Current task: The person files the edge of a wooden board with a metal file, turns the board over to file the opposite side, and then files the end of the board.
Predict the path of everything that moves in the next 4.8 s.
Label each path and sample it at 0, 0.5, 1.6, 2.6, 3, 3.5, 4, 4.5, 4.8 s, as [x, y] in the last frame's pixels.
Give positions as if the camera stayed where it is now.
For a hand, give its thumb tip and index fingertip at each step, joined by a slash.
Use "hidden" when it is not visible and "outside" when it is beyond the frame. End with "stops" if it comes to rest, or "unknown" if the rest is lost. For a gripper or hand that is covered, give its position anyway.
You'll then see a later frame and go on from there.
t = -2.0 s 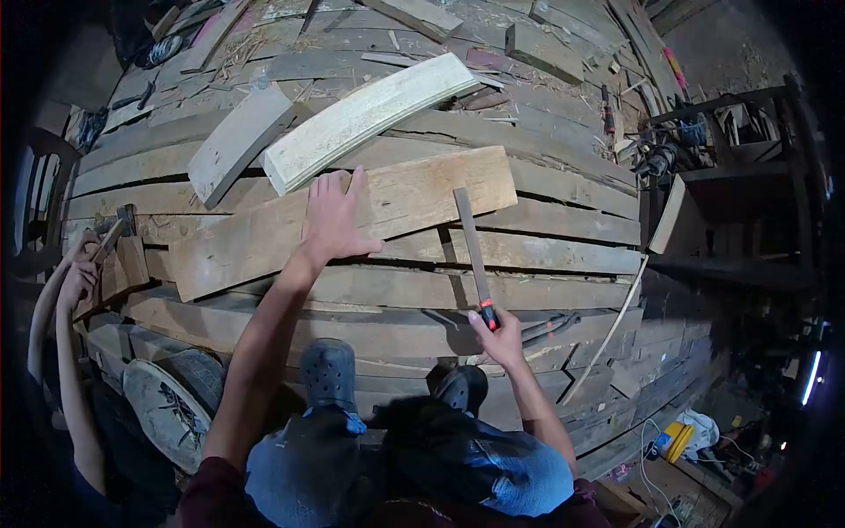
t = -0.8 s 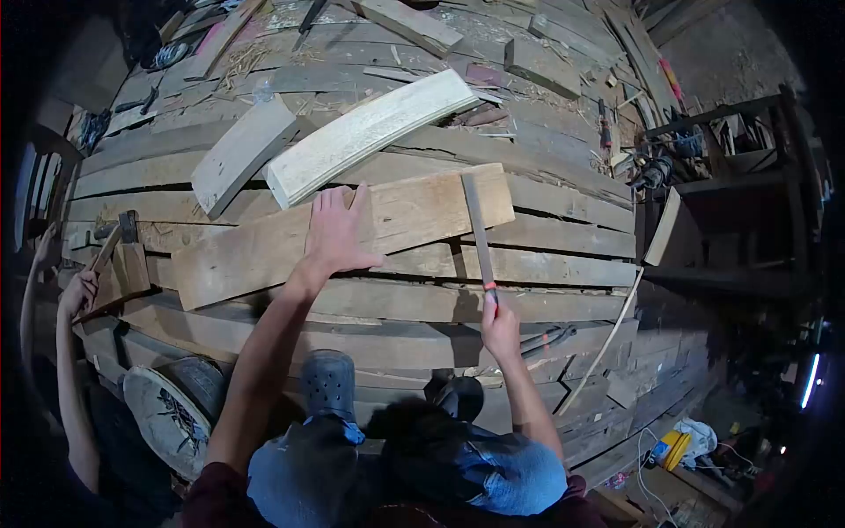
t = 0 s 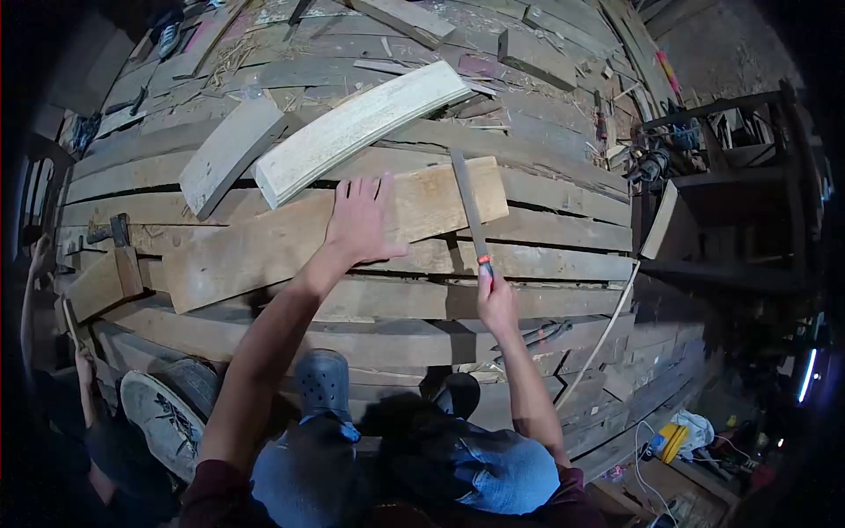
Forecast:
long light-brown wooden board: [341, 230] [339, 229] [338, 226] [337, 228] [331, 228] [332, 229] [363, 222] [466, 218] [467, 219]
metal file with red and black handle: [473, 220] [477, 211] [492, 202] [421, 249] [489, 222] [469, 240] [489, 249] [512, 277] [503, 273]
left hand: [402, 248]/[385, 173] [402, 248]/[385, 173] [397, 248]/[385, 173] [401, 254]/[378, 173] [356, 267]/[324, 182] [312, 275]/[284, 190] [337, 273]/[314, 200] [432, 250]/[420, 211] [363, 280]/[351, 245]
right hand: [483, 271]/[484, 275] [485, 257]/[487, 264] [501, 250]/[498, 257] [436, 300]/[442, 300] [489, 270]/[492, 276] [478, 292]/[478, 300] [490, 303]/[485, 309] [496, 323]/[495, 335] [483, 313]/[478, 324]

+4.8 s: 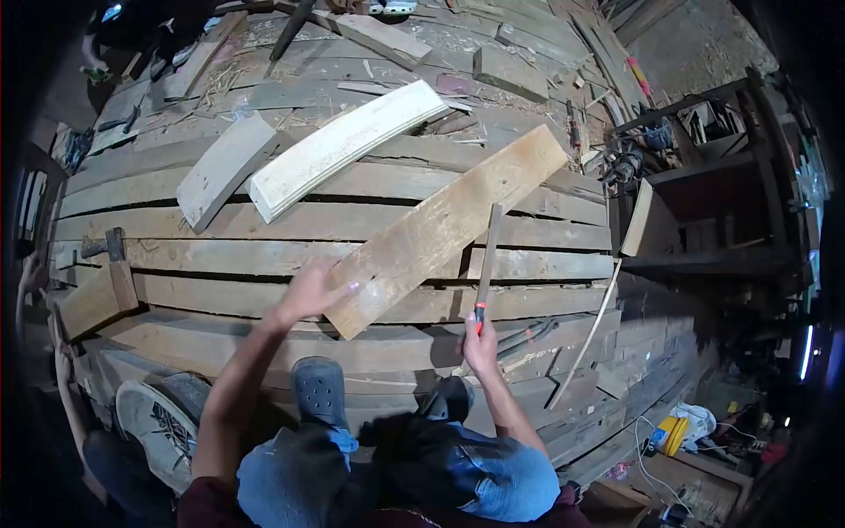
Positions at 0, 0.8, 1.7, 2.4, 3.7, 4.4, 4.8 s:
long light-brown wooden board: [449, 223] [510, 194] [516, 187] [518, 190] [515, 199] stops
metal file with red and black handle: [486, 273] [506, 284] [498, 339] [474, 390] [492, 379] [495, 347] [502, 333]
left hand: [355, 285]/[342, 253] [470, 283]/[450, 259] [478, 286]/[480, 254] stops
right hand: [470, 312]/[466, 324] [495, 324]/[495, 331] [480, 376]/[482, 378] [467, 425]/[468, 432] [477, 415]/[484, 416] [476, 382]/[482, 381] [483, 367]/[488, 365]

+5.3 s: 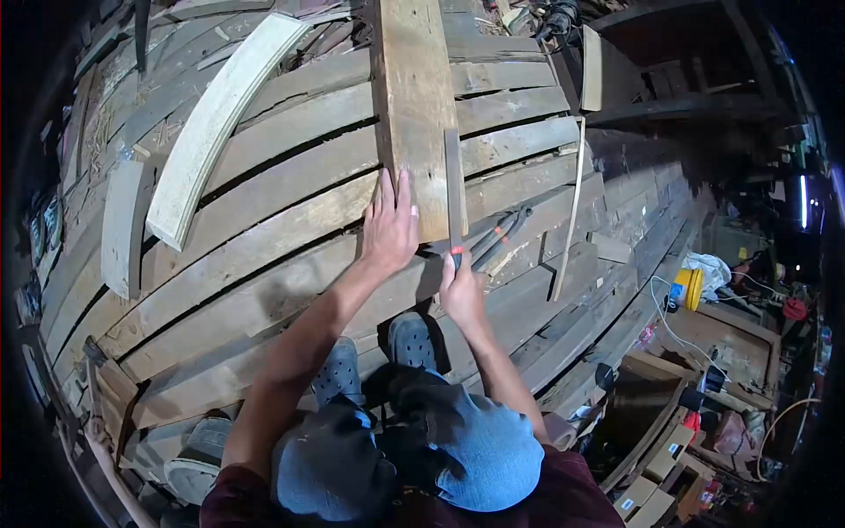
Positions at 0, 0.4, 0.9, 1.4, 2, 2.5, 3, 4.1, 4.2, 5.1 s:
metal file with red and black handle: [456, 209] [454, 208] [457, 236] [460, 239] [461, 237] [460, 207] [459, 235] [451, 235] stops
left hand: [411, 210]/[399, 172] [411, 208]/[400, 171] [419, 208]/[412, 161] stops
right hand: [447, 259]/[456, 250] [441, 256]/[442, 267] [451, 267]/[446, 280] [454, 274]/[452, 286] [465, 278]/[457, 277] [461, 246]/[453, 251] [467, 247]/[454, 297] [464, 279]/[472, 256] [468, 285]/[469, 250] [460, 284]/[461, 256]

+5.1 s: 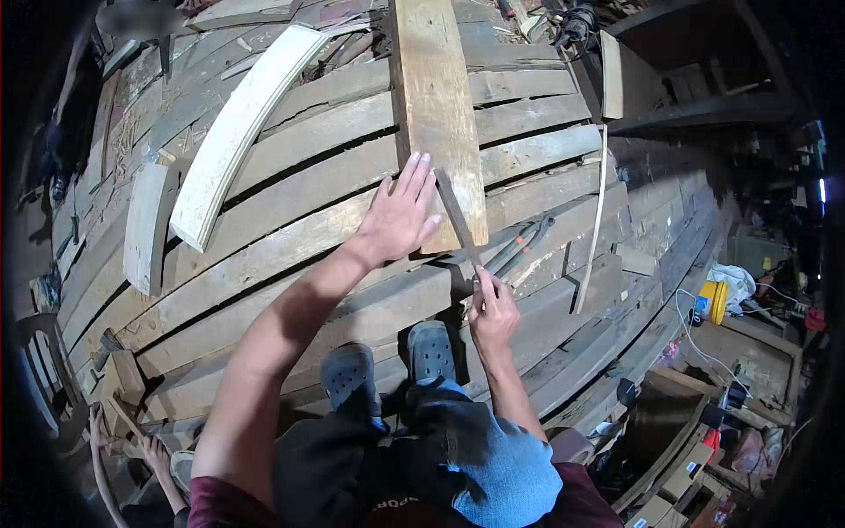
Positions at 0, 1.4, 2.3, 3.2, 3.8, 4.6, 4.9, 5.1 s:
metal file with red and black handle: [469, 246] [479, 239] [477, 237] [477, 237] [485, 255] [486, 251] [472, 267] [470, 239]
right hand: [479, 294]/[480, 265] [472, 290]/[481, 256] [456, 240]/[484, 209] [430, 221]/[474, 173] [436, 245]/[479, 188] [438, 236]/[482, 180] [426, 257]/[470, 201] [423, 211]/[468, 164]

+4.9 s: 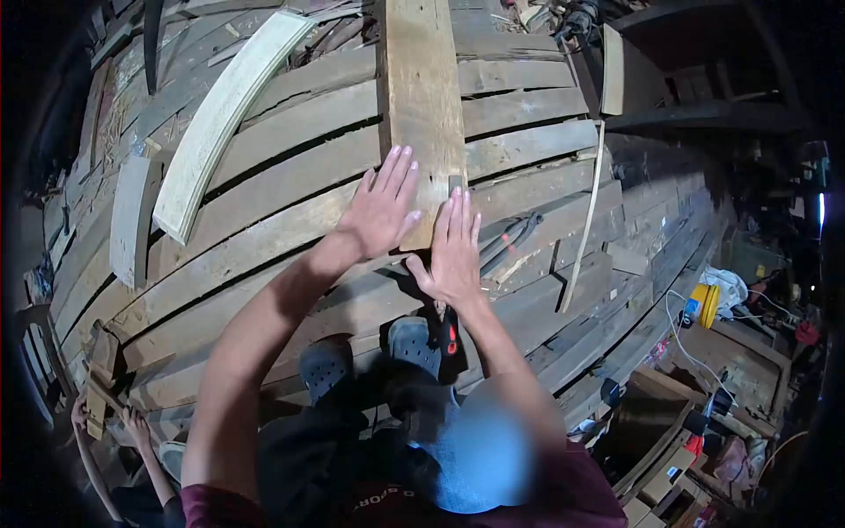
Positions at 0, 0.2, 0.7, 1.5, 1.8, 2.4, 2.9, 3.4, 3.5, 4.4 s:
metal file with red and black handle: [452, 267] [451, 238] [436, 258] [429, 270] [420, 285] [451, 274] [451, 271] [411, 276] [409, 276] [455, 253]
left hand: [415, 211]/[411, 160] [410, 212]/[409, 164] [393, 201]/[412, 164] [373, 195]/[411, 160] [374, 197]/[410, 161] [367, 198]/[410, 159] unknown
right hand: [404, 255]/[452, 198] [402, 207]/[452, 159] [385, 231]/[440, 179] [380, 232]/[430, 183] [361, 264]/[405, 201] [414, 232]/[461, 189] [411, 234]/[452, 190] [360, 251]/[395, 195] [361, 250]/[395, 196] [441, 288]/[470, 264]

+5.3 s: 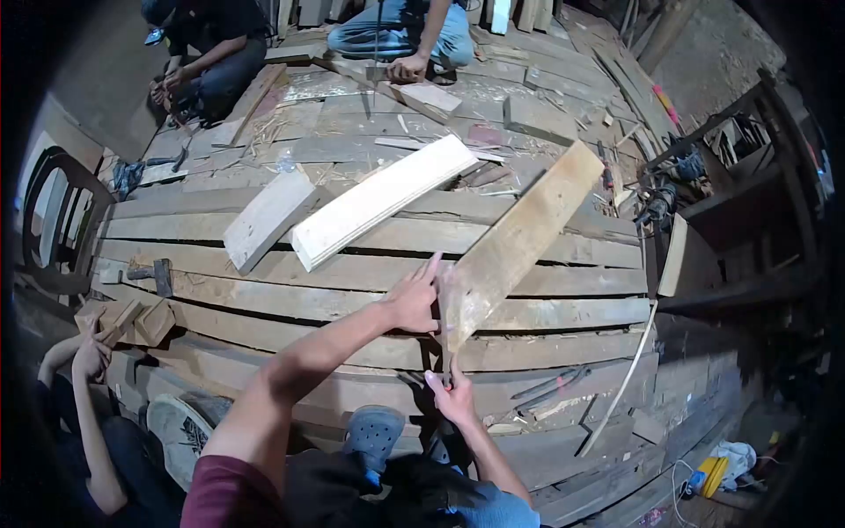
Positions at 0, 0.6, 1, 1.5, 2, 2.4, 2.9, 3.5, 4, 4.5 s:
long light-brown wooden board: [526, 238] [519, 240] [506, 242] [491, 236] [495, 236] [495, 232] [491, 226] stops
metal file with red and black handle: [448, 343] [492, 355] [443, 359] [427, 335] [412, 334] [400, 319] [419, 318] [428, 320] [429, 321] [438, 294]
left hand: [450, 329]/[446, 271] [441, 332]/[426, 286] [420, 322]/[415, 289] [395, 311]/[386, 265] [405, 324]/[382, 273] [386, 308]/[370, 277] [398, 308]/[363, 242] [398, 300]/[366, 237] [399, 301]/[365, 236] [398, 297]/[368, 229]
right hand: [428, 375]/[451, 348] [460, 375]/[476, 356] [423, 377]/[439, 348] [411, 342]/[417, 343] [392, 355]/[417, 327] [382, 337]/[394, 322] [402, 335]/[407, 317] [421, 330]/[415, 327] [422, 330]/[419, 326] [437, 310]/[444, 282]

